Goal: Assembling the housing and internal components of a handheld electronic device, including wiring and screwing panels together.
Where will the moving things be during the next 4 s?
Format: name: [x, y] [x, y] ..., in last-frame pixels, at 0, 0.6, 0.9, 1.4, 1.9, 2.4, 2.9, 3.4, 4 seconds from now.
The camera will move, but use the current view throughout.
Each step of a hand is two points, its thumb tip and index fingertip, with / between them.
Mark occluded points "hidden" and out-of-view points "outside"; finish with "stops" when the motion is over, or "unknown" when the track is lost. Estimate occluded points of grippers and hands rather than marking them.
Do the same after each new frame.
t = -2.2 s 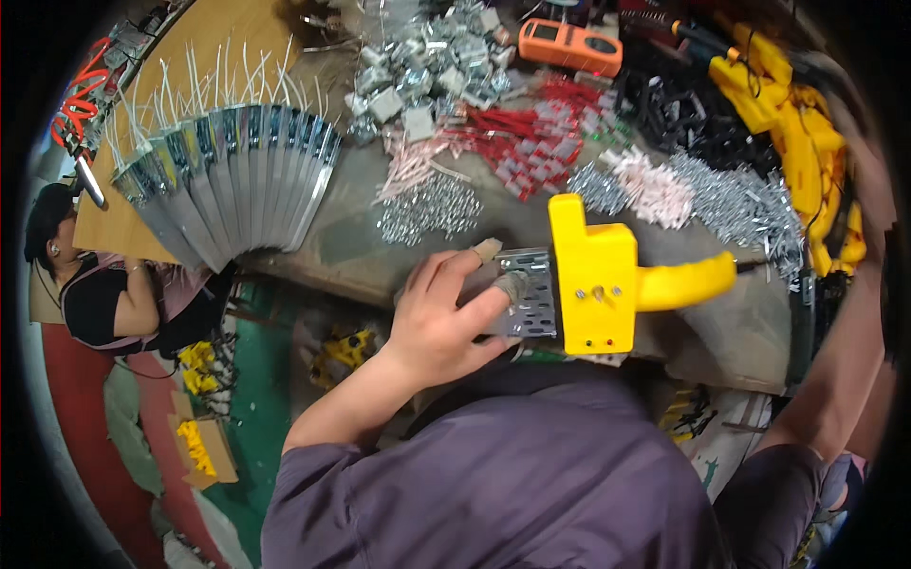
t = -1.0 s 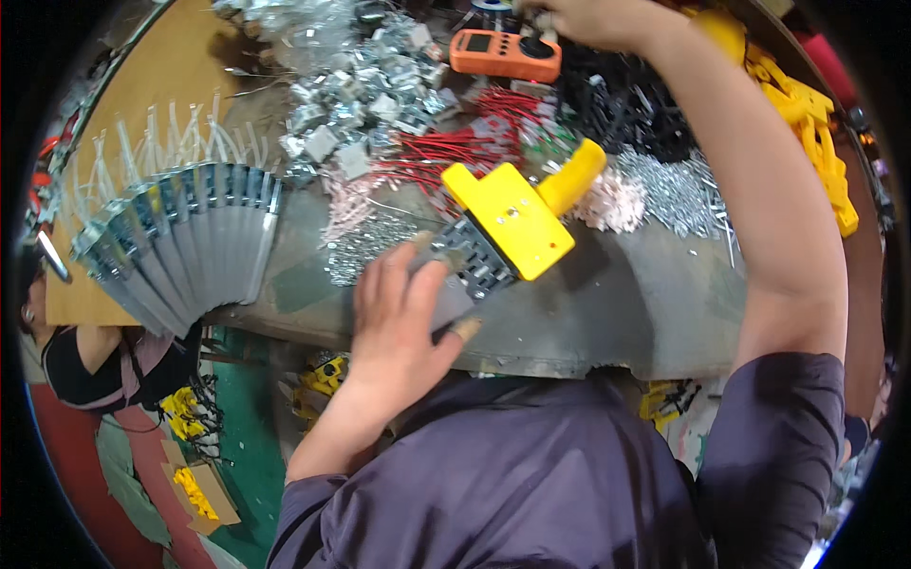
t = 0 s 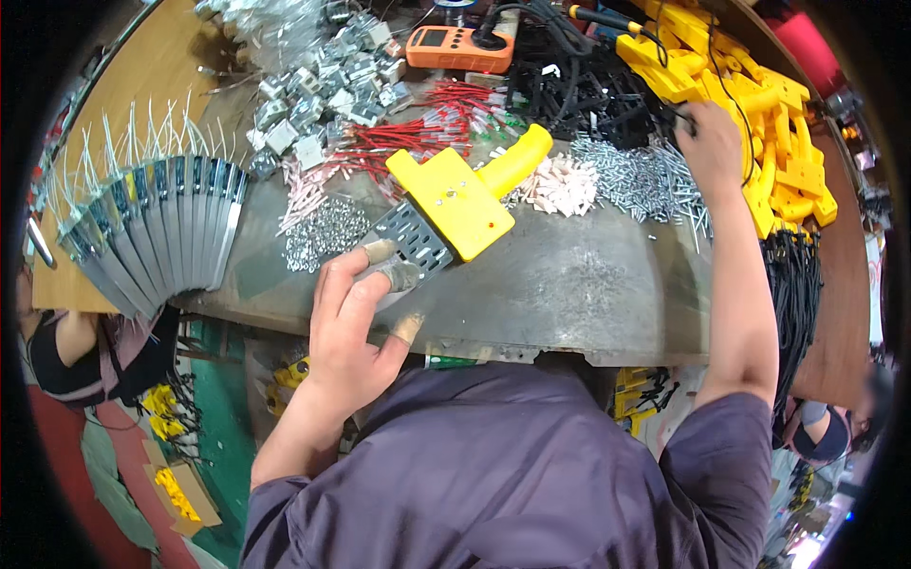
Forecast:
yellow pipe welder with metal plate and black cord: [448, 206] [427, 202] [427, 202] [439, 209] [441, 212] [438, 210] [447, 214] stops
round black dial knob: [685, 122] [506, 279] [491, 210] [432, 191] [434, 191] [430, 194] [448, 193] [437, 196] [450, 187]
left hand: [401, 313]/[391, 269] [496, 286]/[485, 212] [469, 306]/[433, 230] [422, 291]/[409, 234] [416, 295]/[412, 240] [415, 293]/[411, 239] [423, 285]/[412, 234] unknown
right hand: [684, 126]/[686, 117] [546, 303]/[548, 278] [530, 227]/[535, 167] [492, 185]/[451, 161] [496, 186]/[449, 166] [488, 189]/[449, 170] [473, 176]/[456, 146] [473, 195]/[446, 187] [468, 189]/[464, 158]

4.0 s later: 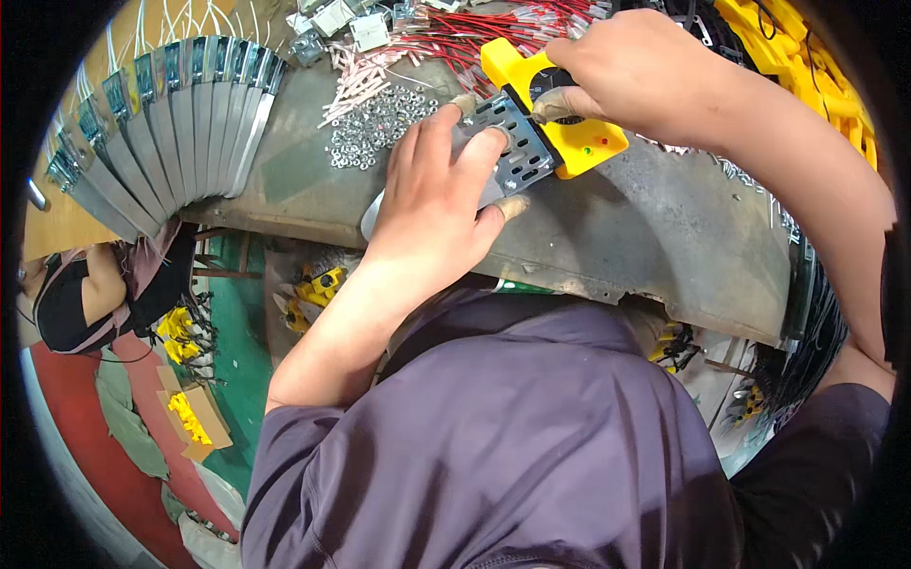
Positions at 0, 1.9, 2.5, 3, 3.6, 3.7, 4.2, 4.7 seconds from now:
yellow pipe welder with metal plate and black cord: [548, 121] [316, 443] [276, 314] [433, 226] [574, 169] [572, 155] [580, 212] [580, 212]
round black dial knob: [557, 94] hidden hidden [435, 216] [595, 187] [597, 209] stops
left hand: [501, 206]/[496, 141] [190, 368]/[160, 274] [340, 298]/[306, 240] [306, 270]/[277, 217] [445, 213]/[438, 179] [465, 276]/[460, 240] [503, 286]/[454, 232] [501, 288]/[464, 242]
right hand: [577, 101]/[575, 66] [81, 438]/[84, 378] unknown

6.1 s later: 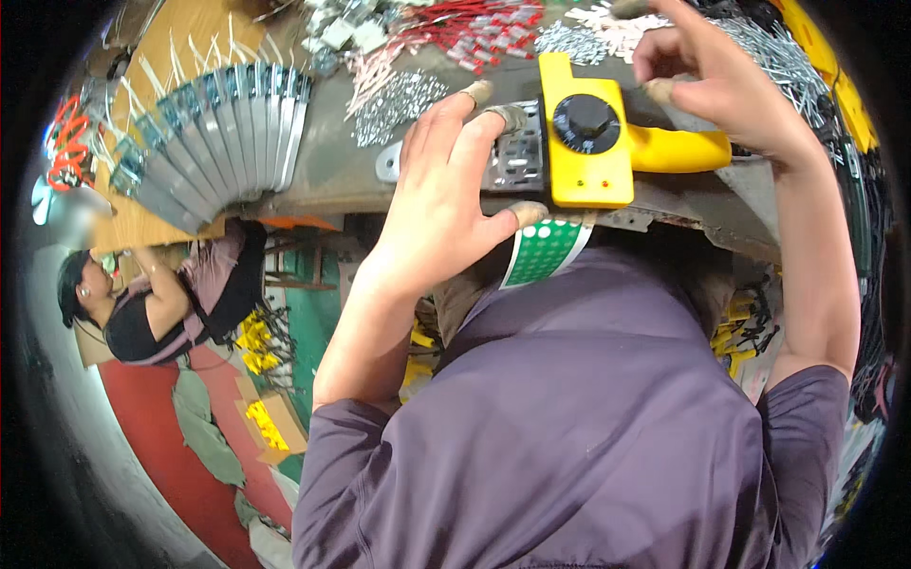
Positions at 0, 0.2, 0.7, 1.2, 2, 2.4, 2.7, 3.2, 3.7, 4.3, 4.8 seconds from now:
yellow pipe welder with metal plate and black cord: [581, 142] [571, 144] [564, 149] [563, 152] [560, 151] [570, 151] [448, 167] [413, 286] [367, 301] [392, 285] hidden
round black dial knob: [587, 124] [587, 124] [587, 124] [587, 124] [587, 124] [581, 133] [352, 149] [365, 261] [371, 295] [398, 280] hidden
left hand: [522, 203]/[500, 124] [511, 195]/[508, 118] [503, 192]/[512, 127] [505, 194]/[515, 126] [512, 195]/[519, 131] [514, 195]/[517, 124] [365, 270]/[305, 176] [354, 278]/[344, 263] [354, 326]/[351, 314] [409, 351]/[413, 352] [368, 257]/[376, 250]
right hand: [660, 90]/[621, 21] [643, 110]/[598, 45] [652, 106]/[623, 42] [634, 117]/[612, 46] [671, 170]/[642, 110] [834, 163]/[820, 118] unknown

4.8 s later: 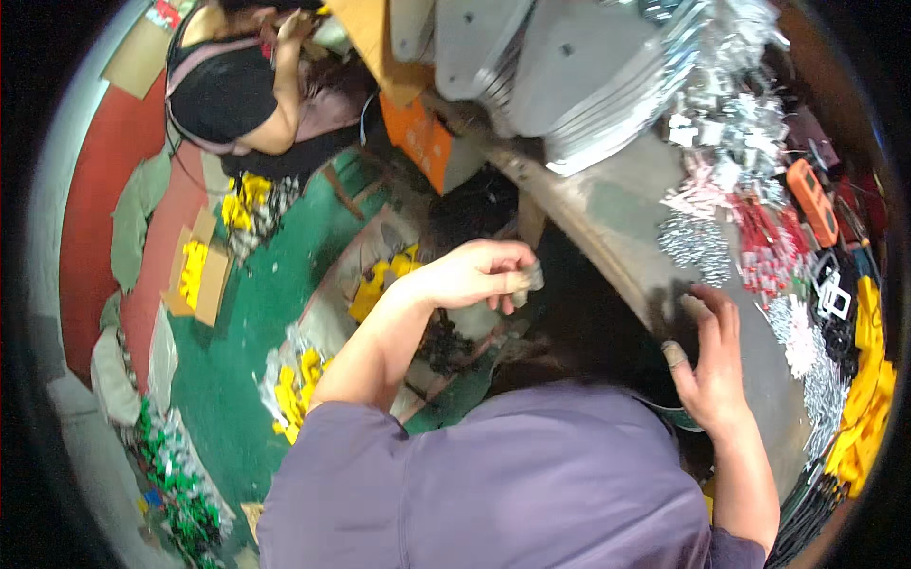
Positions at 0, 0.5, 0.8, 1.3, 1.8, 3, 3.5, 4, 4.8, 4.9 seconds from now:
metal heating plate with white wires: outside outside outside outside [753, 307] [740, 377] [743, 382] [765, 397] [801, 424] [801, 424]
black plastic spacer bracket: hidden hidden hidden [815, 262] [832, 383] [751, 410] [754, 409] [756, 406] stops
yellow housing half with dial holes: hidden hidden hidden hidden hidden [876, 326] [878, 355] [825, 399] [786, 325] [774, 321]
yellow housing back half: hidden hidden hidden hidden hidden hidden [867, 350] [808, 425] hidden [852, 458]
left hand: [522, 282]/[523, 278] [635, 73]/[588, 6] [576, 30]/outside [556, 22]/outside [730, 335]/[778, 316] [724, 425]/[778, 380] [723, 429]/[780, 381] [770, 474]/[793, 444] [835, 378]/[817, 301] [819, 364]/[797, 302]
right hand: [679, 348]/[691, 304] [725, 395]/[752, 361] [763, 369]/[786, 346] [807, 290]/[815, 279] [814, 413]/[840, 385] [785, 415]/[801, 377] unknown

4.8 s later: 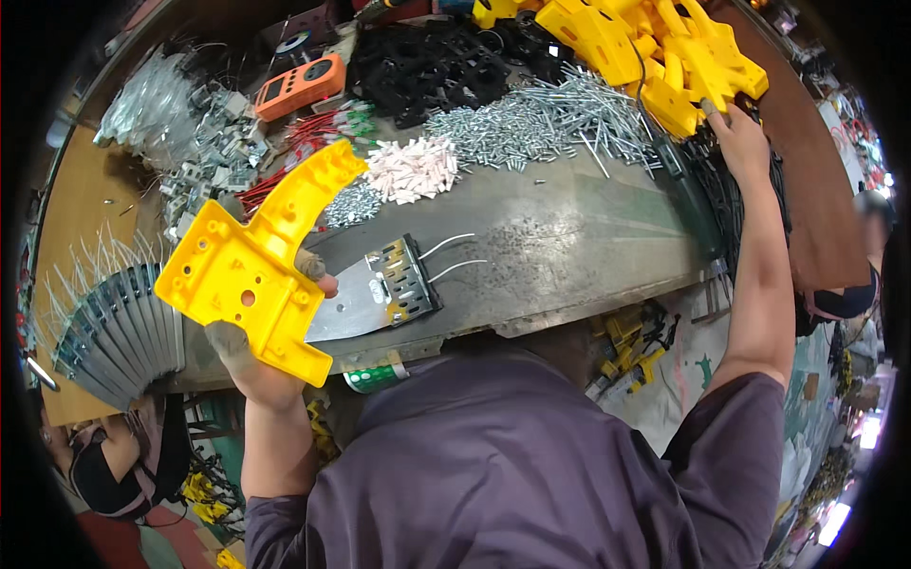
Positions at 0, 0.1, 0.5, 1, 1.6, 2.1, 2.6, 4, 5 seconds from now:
metal heating plate with white wires: [363, 296] [363, 296] [363, 296] [363, 296] [363, 296] [363, 296] hidden [346, 311] [340, 309]
black plastic spacer bracket: [423, 273] [423, 273] [423, 273] [423, 273] hidden hidden hidden [440, 277] [440, 278]
yellow housing half with dial holes: [253, 284] [264, 284] [286, 297] [361, 323] [381, 332] [350, 324] [303, 320] [429, 255] [428, 256]
yellow housing back half: [707, 71] [693, 81] [669, 88] [669, 88] hidden hidden hidden hidden hidden
long silver screws: hidden hidden [635, 138] [595, 143] [473, 251] [462, 294] hidden [539, 260] [539, 261]
left hand: [192, 336]/[245, 225] [212, 324]/[264, 236] [243, 331]/[294, 266] [331, 327]/[321, 278] [381, 323]/[400, 276] [361, 302]/[390, 273] [325, 286]/[325, 240] [440, 315]/[405, 217] [438, 305]/[409, 224]
right hand: [703, 105]/[721, 120] [695, 112]/[714, 119] [649, 154]/[651, 138] [598, 165]/[600, 149] [447, 280]/[451, 240] [456, 301]/[529, 202] [621, 195]/[514, 167] [553, 238]/[504, 202] [561, 251]/[514, 198]

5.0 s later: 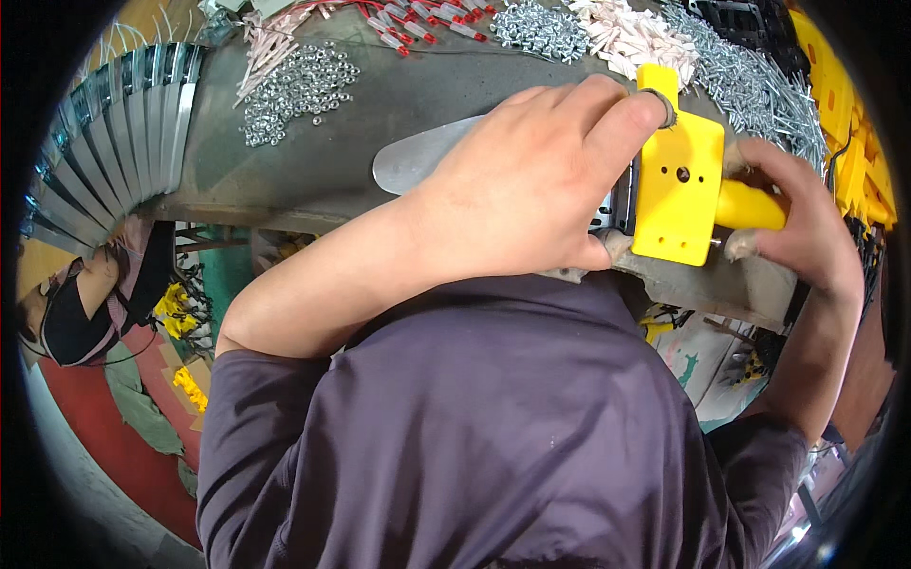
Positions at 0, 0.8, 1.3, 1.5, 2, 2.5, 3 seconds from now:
metal heating plate with white wires: [477, 164] [488, 161] [446, 198] [444, 194] [439, 202] [437, 215] [468, 199]
black plastic spacer bracket: [631, 196] [629, 190] [571, 223] [570, 221] [570, 225] [569, 233] [578, 202]
yellow housing half with dial holes: [682, 188] [679, 184] [627, 220] [624, 213] [622, 217] [626, 221] [627, 205]
dark green electric screwdriver: hidden hidden [820, 247] [819, 232] [832, 272] [775, 214] [773, 206]
left hand: [599, 220]/[649, 116] [613, 235]/[659, 93] [557, 276]/[599, 136] [551, 272]/[592, 137] [551, 272]/[598, 142] [563, 278]/[610, 149] [377, 81]/[344, 24]
right hand: [740, 251]/[732, 164] [711, 230]/[722, 154] [807, 270]/[831, 262] [810, 257]/[831, 244] [880, 326]/[871, 244] [834, 245]/[815, 203] [823, 234]/[811, 198]

